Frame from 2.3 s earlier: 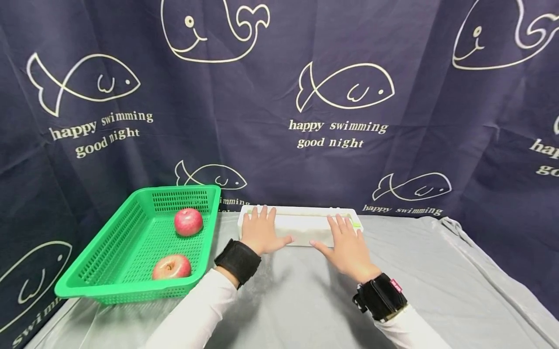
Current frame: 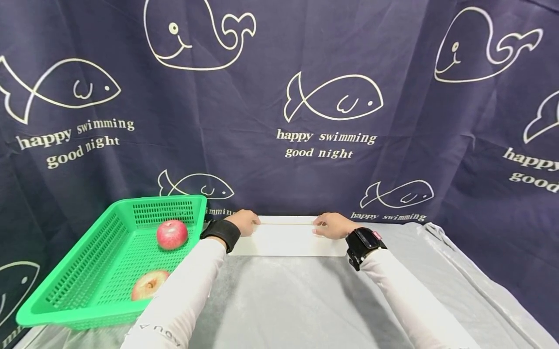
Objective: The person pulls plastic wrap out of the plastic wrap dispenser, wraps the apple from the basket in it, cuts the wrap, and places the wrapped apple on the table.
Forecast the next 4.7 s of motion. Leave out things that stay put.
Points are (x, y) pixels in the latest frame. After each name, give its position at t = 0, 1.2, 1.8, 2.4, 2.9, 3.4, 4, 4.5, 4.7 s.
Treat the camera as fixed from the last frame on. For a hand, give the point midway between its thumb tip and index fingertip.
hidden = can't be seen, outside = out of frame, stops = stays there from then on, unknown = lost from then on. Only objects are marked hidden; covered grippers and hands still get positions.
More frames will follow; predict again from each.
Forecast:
left hand: (260, 227) (242, 224) (239, 225) (246, 222) (242, 227) (242, 230) (244, 230) (243, 234) (242, 236)
right hand: (319, 228) (335, 225) (339, 225) (340, 223) (343, 223) (343, 224) (346, 226) (349, 230) (350, 233)

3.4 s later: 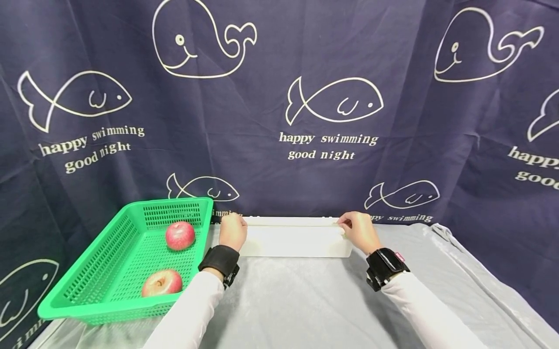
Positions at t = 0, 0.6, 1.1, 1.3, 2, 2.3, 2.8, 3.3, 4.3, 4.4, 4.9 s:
clear plastic wrap sheet: (293, 223) (292, 225) (293, 228) (293, 229) (293, 230) (292, 232) (293, 234) (293, 236) stops
left hand: (246, 231) (248, 230) (247, 234) (246, 236) (245, 236) (244, 238) (243, 242) (242, 244) (240, 247) stops
right hand: (346, 225) (349, 226) (351, 231) (353, 233) (355, 236) (357, 240) (357, 245) (359, 249) (362, 255) stops

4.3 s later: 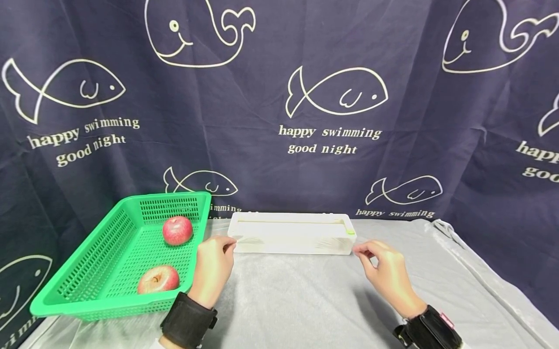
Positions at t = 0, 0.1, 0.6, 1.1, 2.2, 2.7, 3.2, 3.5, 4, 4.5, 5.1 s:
left hand: (238, 244) (238, 245) (237, 247) (236, 251) (234, 254) (232, 254) (233, 254) (233, 254) (231, 252) stops
right hand: (363, 253) (363, 254) (365, 256) (368, 258) (372, 262) (374, 261) (377, 261) (379, 260) (382, 258) (386, 255) (389, 255)

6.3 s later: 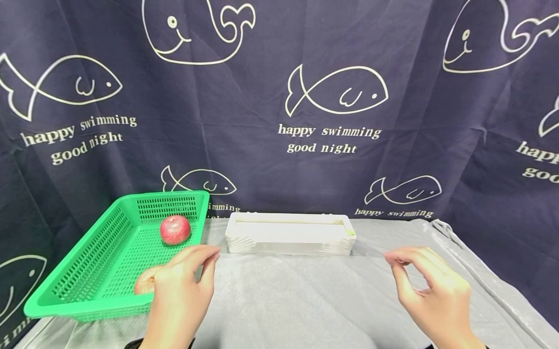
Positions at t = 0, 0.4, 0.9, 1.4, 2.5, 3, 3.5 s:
clear plastic wrap sheet: (296, 240) (296, 241) (297, 241) (297, 242) (296, 246) (297, 249) (298, 252)
left hand: (223, 253) (221, 253) (218, 255) (216, 255) (207, 256) (206, 260) (206, 264)
right hand: (397, 257) (401, 258) (405, 259) (408, 260) (418, 264) (425, 271) (425, 277)

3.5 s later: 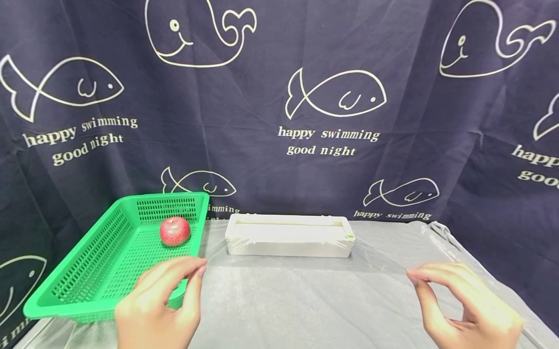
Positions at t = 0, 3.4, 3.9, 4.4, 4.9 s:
clear plastic wrap sheet: (299, 251) (294, 297) (293, 299) (285, 296) (285, 296)
right hand: (423, 275) outside (378, 344) (365, 246) (349, 231)

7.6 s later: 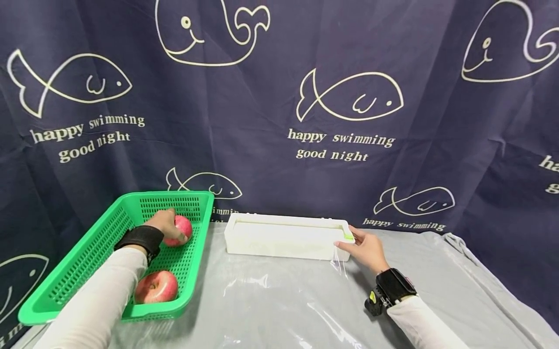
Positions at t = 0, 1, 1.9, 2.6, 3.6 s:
red apple: (177, 231) (191, 207) (265, 233) (296, 322) (284, 332)
left hand: (182, 232) (198, 203) (268, 235) (300, 325) (287, 342)

